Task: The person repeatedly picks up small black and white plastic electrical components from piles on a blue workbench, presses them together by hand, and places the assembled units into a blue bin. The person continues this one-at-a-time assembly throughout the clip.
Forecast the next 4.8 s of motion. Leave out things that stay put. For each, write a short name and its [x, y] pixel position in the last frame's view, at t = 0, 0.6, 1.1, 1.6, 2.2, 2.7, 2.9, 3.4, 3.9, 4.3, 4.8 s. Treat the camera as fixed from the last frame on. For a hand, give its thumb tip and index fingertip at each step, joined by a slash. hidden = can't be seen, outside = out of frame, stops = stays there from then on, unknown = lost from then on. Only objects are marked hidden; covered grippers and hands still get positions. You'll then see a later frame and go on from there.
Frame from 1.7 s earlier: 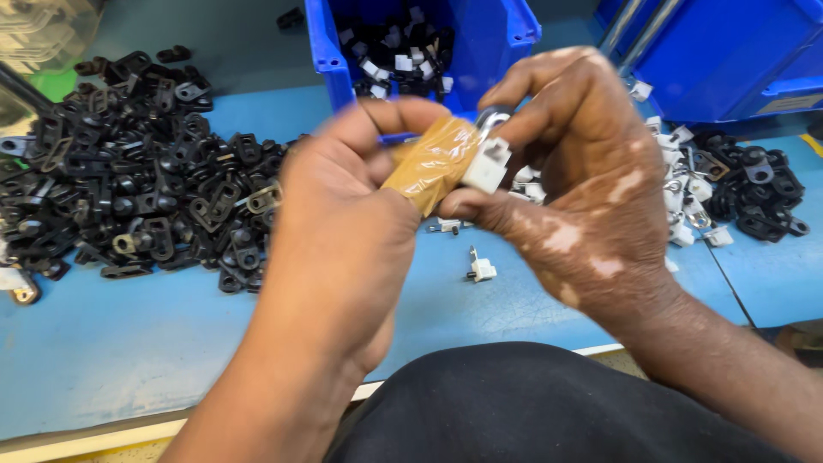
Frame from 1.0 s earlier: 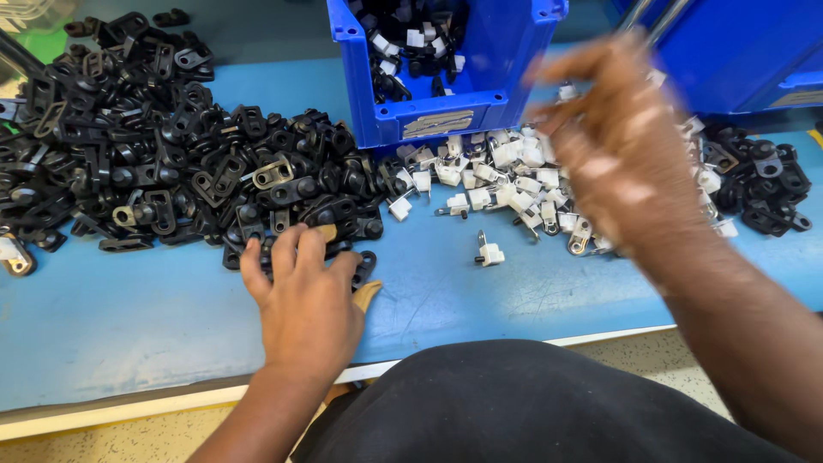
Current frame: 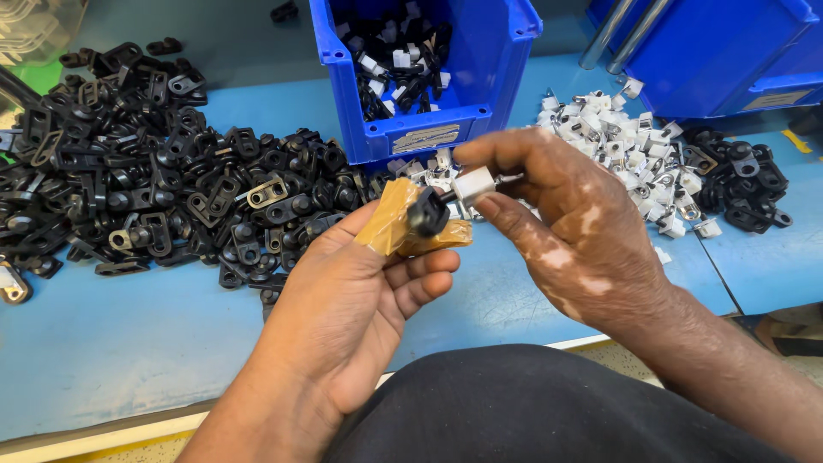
white plastic clip with metal tab: [472, 185] [459, 176] [478, 180] [528, 139] [536, 138] [469, 177] [475, 165] [442, 64] hidden hidden hidden
black plastic slotted piece: [428, 212] [474, 219] [445, 232] [469, 184] hidden hidden hidden [448, 42] hidden hidden hidden
left hand: [405, 207]/[434, 201] [436, 214]/[438, 164] [444, 197]/[443, 133] [453, 174]/[453, 138] [460, 172]/[448, 114] [444, 149]/[440, 111] [424, 178]/[426, 131] [313, 285]/[274, 251] [385, 280]/[352, 228] [383, 292]/[347, 241] [388, 245]/[387, 218]
right hand: [481, 213]/[469, 165] [467, 190]/[458, 160] [475, 209]/[500, 148] [493, 165]/[528, 106] [488, 159]/[492, 137] [453, 204]/[479, 156] [459, 207]/[493, 149] [498, 144]/[529, 58] [387, 200]/[387, 168] [418, 197]/[416, 191] [414, 253]/[411, 197]

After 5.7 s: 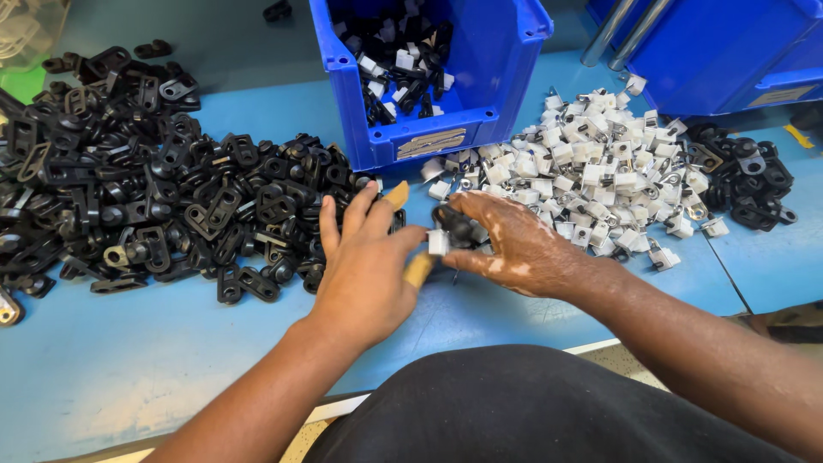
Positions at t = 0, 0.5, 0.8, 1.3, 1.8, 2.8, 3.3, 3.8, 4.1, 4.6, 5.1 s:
left hand: [418, 267]/[421, 243] [430, 262]/[409, 227] [427, 274]/[440, 222] [376, 193]/[345, 164] [476, 207]/[432, 158] [489, 266]/[451, 195] [440, 270]/[454, 200] [410, 336]/[395, 254] [373, 312]/[379, 266] [414, 292]/[383, 233] [430, 287]/[426, 238]
right hand: [451, 267]/[449, 223] [481, 258]/[440, 217] [484, 265]/[439, 213] [501, 189]/[502, 168] [489, 170]/[512, 133] [513, 195]/[500, 187] [498, 187]/[509, 170] [506, 327]/[504, 200] [435, 296]/[442, 201] [450, 285]/[466, 183] [504, 264]/[498, 215]

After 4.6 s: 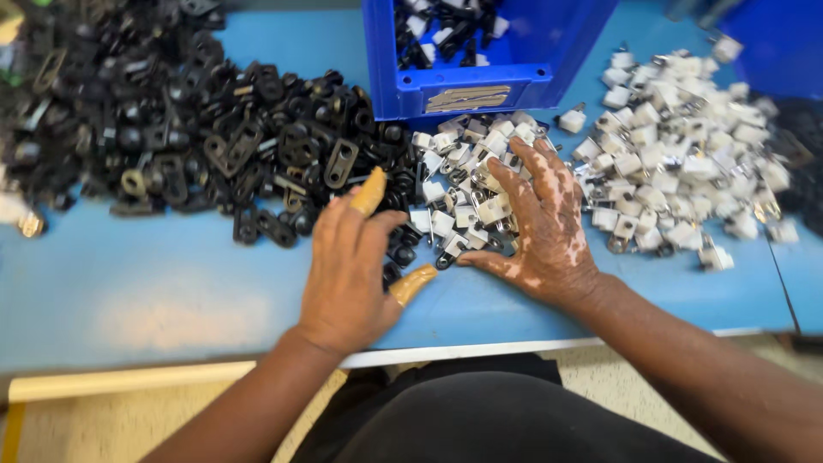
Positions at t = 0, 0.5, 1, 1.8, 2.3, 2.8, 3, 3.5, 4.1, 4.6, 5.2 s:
white plastic clip with metal tab: hidden hidden [513, 281] [465, 184] [475, 154] [475, 148] [479, 150] [483, 153] [481, 106] [508, 100] [525, 90]
black plastic slotted piece: hidden [450, 230] [454, 257] [458, 205] [451, 189] [446, 170] [446, 173] [448, 169] [466, 166] [485, 162] [492, 152]
left hand: [429, 275]/[401, 212] [446, 271]/[445, 220] [451, 294]/[453, 239] [433, 205]/[434, 189] [433, 203]/[445, 171] [428, 193]/[447, 170] [429, 181]/[447, 172] [438, 185]/[452, 171] [476, 145]/[470, 100] [465, 155]/[462, 106] [478, 105]/[477, 90]
right hand: [466, 269]/[492, 163] [525, 252]/[523, 200] [516, 263]/[507, 256] [472, 193]/[451, 180] [485, 172]/[469, 146] [486, 165]/[476, 133] [496, 162]/[477, 135] [497, 156]/[477, 135] [491, 126]/[478, 111] [508, 128]/[515, 71] [514, 111]/[528, 60]

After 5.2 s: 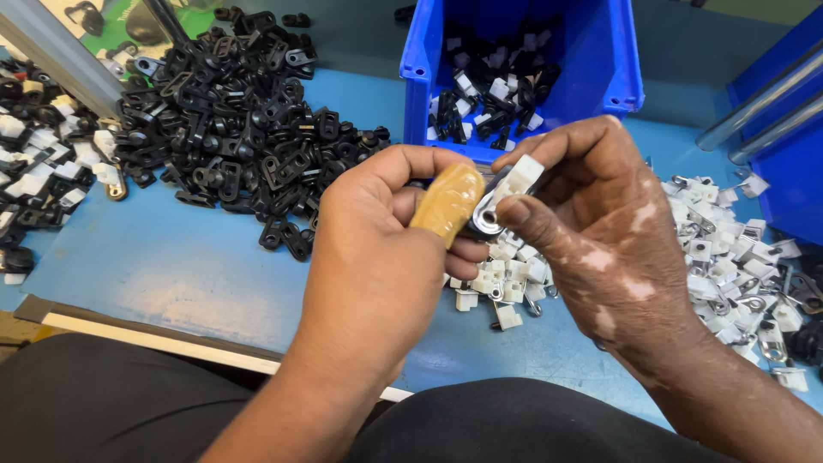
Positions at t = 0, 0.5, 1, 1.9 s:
white plastic clip with metal tab: [517, 181] [530, 160] [545, 161] [518, 231]
black plastic slotted piece: [478, 228] hidden hidden [516, 180]
left hand: [471, 183]/[477, 168] [459, 192]/[455, 162] [465, 169]/[457, 145] [484, 220]/[495, 169]
right hand: [499, 198]/[530, 155] [503, 183]/[528, 132] [509, 167]/[514, 154] [482, 272]/[544, 212]

